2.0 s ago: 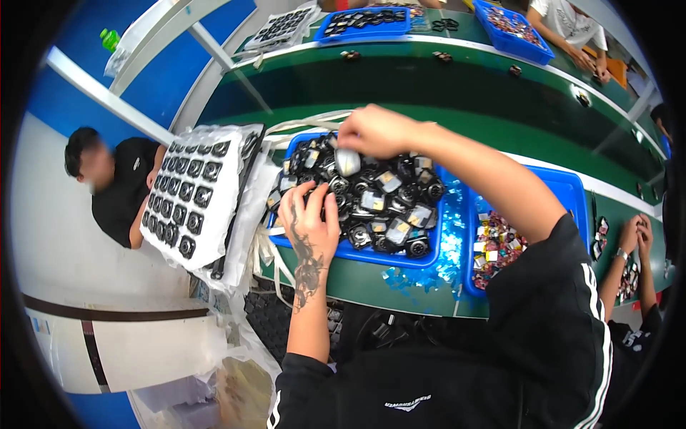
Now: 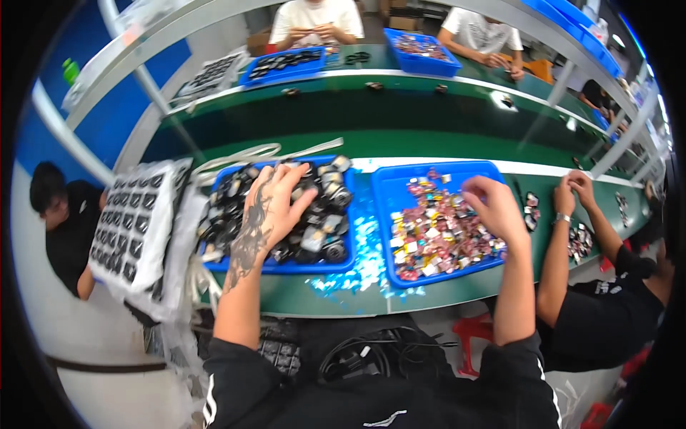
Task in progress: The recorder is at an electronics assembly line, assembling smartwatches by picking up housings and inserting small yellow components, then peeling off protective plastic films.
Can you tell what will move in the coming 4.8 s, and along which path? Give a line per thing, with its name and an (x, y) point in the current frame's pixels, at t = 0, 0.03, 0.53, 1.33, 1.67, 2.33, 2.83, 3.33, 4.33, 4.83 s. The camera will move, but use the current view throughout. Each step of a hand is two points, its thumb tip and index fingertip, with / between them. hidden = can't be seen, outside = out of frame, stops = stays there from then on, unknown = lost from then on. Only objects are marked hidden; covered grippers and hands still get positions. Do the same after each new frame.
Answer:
black smartwatch housing: hidden hidden hidden (372, 230) (369, 242) (280, 183) (283, 185) (312, 195) (347, 221) (343, 218)
red circuit board with yellow battery: hidden hidden hidden hidden hidden hidden hidden (428, 172) (377, 227) (374, 234)
left hand: (307, 197)/(303, 177) (317, 197)/(313, 175) (335, 211)/(349, 197) (370, 246)/(378, 218) (377, 253)/(379, 228) (278, 174)/(283, 161) (279, 182)/(281, 164) (327, 206)/(330, 191) (370, 240)/(372, 226) (370, 240)/(367, 228)
right hand: (463, 205)/(465, 198) (463, 196)/(464, 188) (447, 208)/(449, 201) (398, 230)/(395, 209) (383, 244)/(381, 229) (371, 189)/(375, 189) (414, 162)/(419, 159) (429, 177)/(431, 180) (379, 232)/(381, 226) (375, 226)/(378, 236)

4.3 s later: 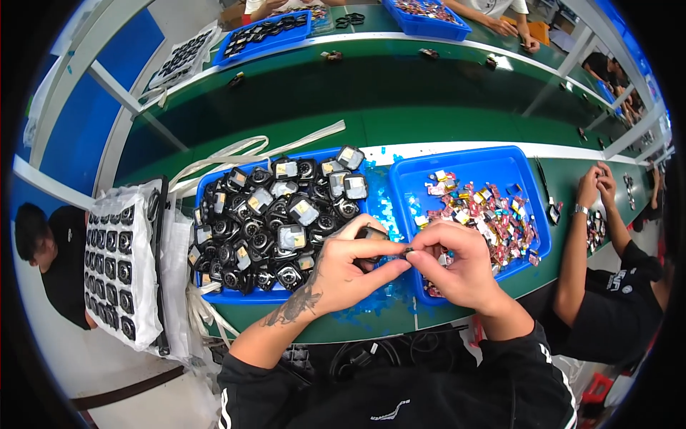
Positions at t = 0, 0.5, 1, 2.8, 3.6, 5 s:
black smartwatch housing: (370, 242) (366, 240) (364, 241) (384, 217) (390, 220) (390, 225)
red circuit board with yellow battery: (408, 251) (408, 260) (406, 256) (386, 242) (387, 245) (396, 238)
left hand: (399, 265)/(401, 248) (400, 267)/(396, 253) (396, 266)/(393, 257) (381, 244)/(376, 193) (377, 245)/(379, 199) (391, 249)/(387, 202)
right hand: (412, 258)/(414, 251) (408, 252)/(410, 262) (413, 248)/(411, 251) (388, 232)/(391, 225) (390, 234)/(411, 227) (405, 233)/(412, 213)

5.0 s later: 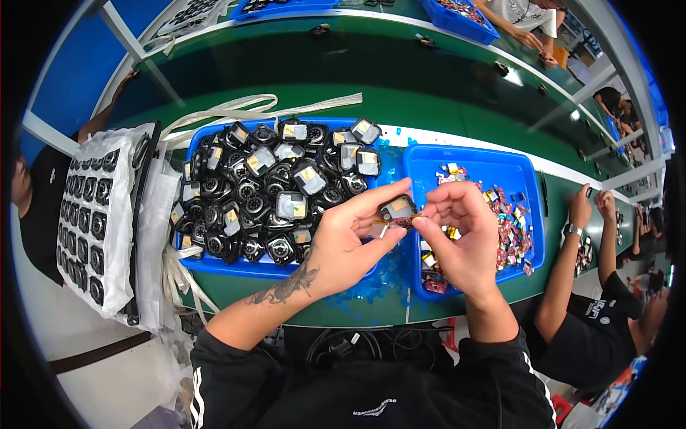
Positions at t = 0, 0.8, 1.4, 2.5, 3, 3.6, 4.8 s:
black smartwatch housing: (398, 209) (400, 217) (395, 200) (483, 115) stops
red circuit board with yellow battery: (402, 224) (410, 224) (399, 211) (471, 112) stops
black smartwatch housing: hidden hidden hidden hidden (306, 170) (373, 188) (373, 229)
red circuit board with yellow battery: hidden hidden hidden hidden hidden (454, 194) (404, 243)
left hand: (401, 234)/(403, 184) (401, 237)/(410, 195) (397, 222)/(383, 176) (317, 130)/(308, 101) (314, 152)/(322, 145) (401, 232)/(409, 195) (403, 233)/(405, 235)
right hand: (418, 220)/(430, 199) (414, 227)/(428, 203) (410, 202)/(413, 168) (370, 135)/(368, 126) (410, 161)/(411, 154) (467, 202)/(466, 197) (418, 226)/(412, 211)

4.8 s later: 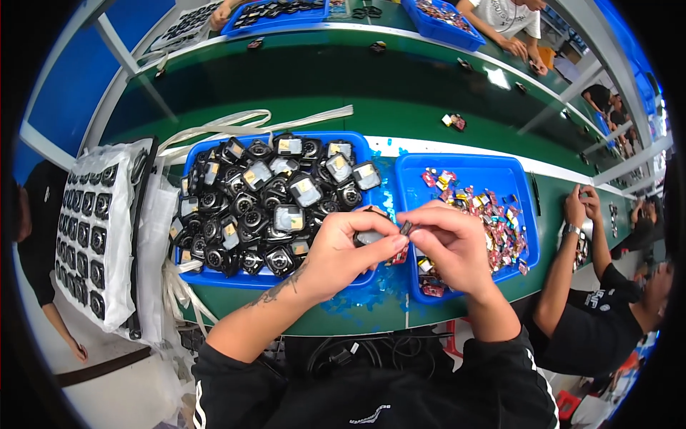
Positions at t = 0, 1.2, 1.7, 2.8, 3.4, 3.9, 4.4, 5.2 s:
black smartwatch housing: (370, 237) (412, 213) (411, 210) (405, 199) (399, 214) (401, 226) (417, 223) (416, 223)
red circuit board with yellow battery: (400, 250) (413, 244) (416, 240) (412, 232) (416, 242) (422, 251) (429, 237) (422, 235)
left hand: (399, 240)/(401, 241) (385, 240)/(395, 189) (388, 240)/(393, 192) (379, 227)/(382, 175) (379, 240)/(398, 222) (385, 252)/(400, 237) (391, 253)/(410, 214) (393, 247)/(403, 196)
right hand: (413, 233)/(406, 219) (399, 231)/(402, 224) (396, 229)/(398, 223) (397, 249)/(412, 233) (410, 254)/(407, 238) (415, 259)/(418, 253) (413, 244)/(427, 227) (403, 239)/(412, 210)

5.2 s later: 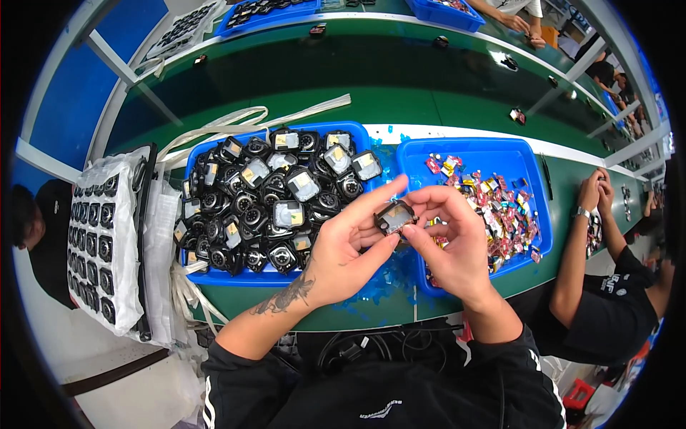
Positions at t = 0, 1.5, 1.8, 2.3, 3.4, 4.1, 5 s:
black smartwatch housing: (394, 217) (421, 84) (483, 100) stops
red circuit board with yellow battery: (402, 230) (418, 92) (487, 106) stops
black smartwatch housing: hidden hidden (284, 179) (334, 190) (372, 214) stops
red circuit board with yellow battery: hidden hidden hidden (436, 171) (408, 241) (402, 246) (401, 244)
left hand: (394, 239)/(402, 184) (307, 183)/(293, 170) (297, 179)/(288, 172) (337, 179)/(337, 160) (399, 248)/(400, 236) (395, 248)/(398, 237) (393, 244)/(396, 234)
right hand: (405, 229)/(413, 199) (418, 97)/(423, 87) (438, 116)/(441, 113) (442, 164)/(448, 160) (419, 234)/(417, 235) (411, 220)/(413, 221) (410, 230)/(411, 234)

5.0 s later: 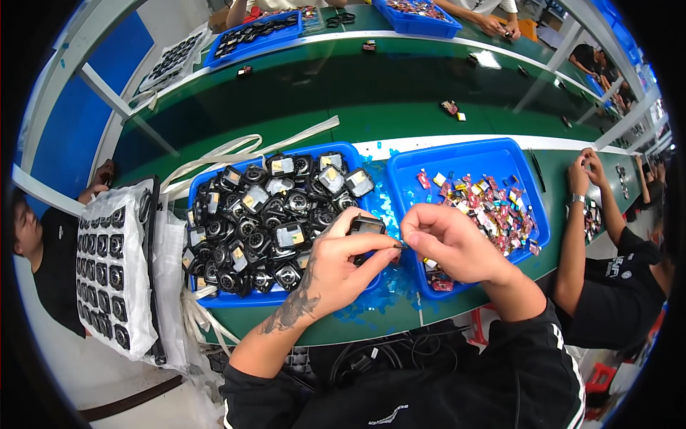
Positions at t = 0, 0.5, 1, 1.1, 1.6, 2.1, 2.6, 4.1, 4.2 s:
black smartwatch housing: (367, 227) (370, 250) (362, 221) (376, 219) (380, 213) (384, 213) (376, 207) (385, 237) (385, 238)
red circuit board with yellow battery: (398, 253) (398, 246) (395, 244) (391, 233) (388, 236) (388, 241) (394, 230) (396, 239) (396, 239)
left hand: (391, 254)/(392, 244) (379, 246)/(391, 242) (387, 242)/(390, 221) (381, 236)/(384, 199) (380, 239)/(376, 188) (382, 240)/(382, 194) (374, 233)/(362, 180) (391, 256)/(398, 229) (393, 256)/(399, 226)
right hand: (405, 239)/(406, 243) (408, 219)/(412, 223) (401, 229)/(397, 219) (407, 223)/(403, 212) (392, 226)/(391, 219) (390, 228)/(392, 223) (398, 236)/(410, 211) (406, 241)/(418, 225) (406, 241)/(418, 225)

